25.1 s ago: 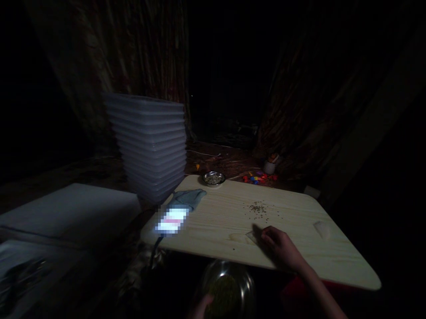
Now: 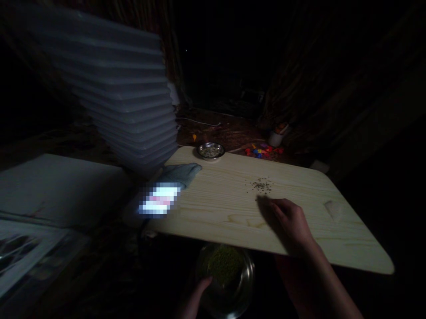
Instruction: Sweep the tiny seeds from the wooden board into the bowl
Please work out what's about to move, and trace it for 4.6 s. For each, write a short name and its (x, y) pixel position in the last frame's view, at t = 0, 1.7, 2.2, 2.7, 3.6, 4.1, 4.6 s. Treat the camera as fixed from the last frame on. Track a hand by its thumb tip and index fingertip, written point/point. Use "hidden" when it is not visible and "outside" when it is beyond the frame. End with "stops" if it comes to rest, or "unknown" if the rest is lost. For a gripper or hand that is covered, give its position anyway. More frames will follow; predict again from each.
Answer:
steel bowl of green seeds: hidden hidden hidden (219, 305) (229, 304) (231, 305) (232, 305)
clear plastic triangle ruler: (268, 206) (263, 225) (264, 227) (267, 225) (271, 230) stops
right hand: (273, 205)/(269, 203) (279, 231)/(276, 228) (281, 231)/(277, 228) (274, 222)/(274, 215) (242, 296)/(243, 307) (247, 296)/(241, 302) (259, 297)/(248, 295)

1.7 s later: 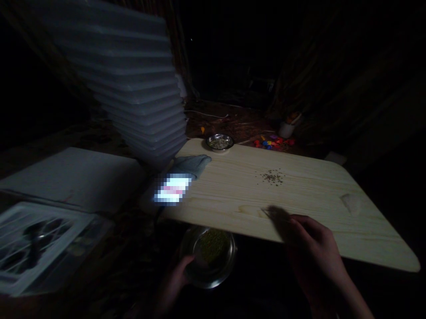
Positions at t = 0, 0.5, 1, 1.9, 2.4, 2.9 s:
steel bowl of green seeds: hidden hidden (231, 288) (241, 288) (243, 289) (245, 290)
clear plastic triangle ruler: (274, 216) (275, 218) (278, 216) (283, 221) stops
right hand: (292, 222)/(288, 220) (293, 222)/(289, 219) (286, 213)/(286, 207) (254, 282)/(254, 292) (258, 283)/(253, 287) (271, 284)/(260, 281)

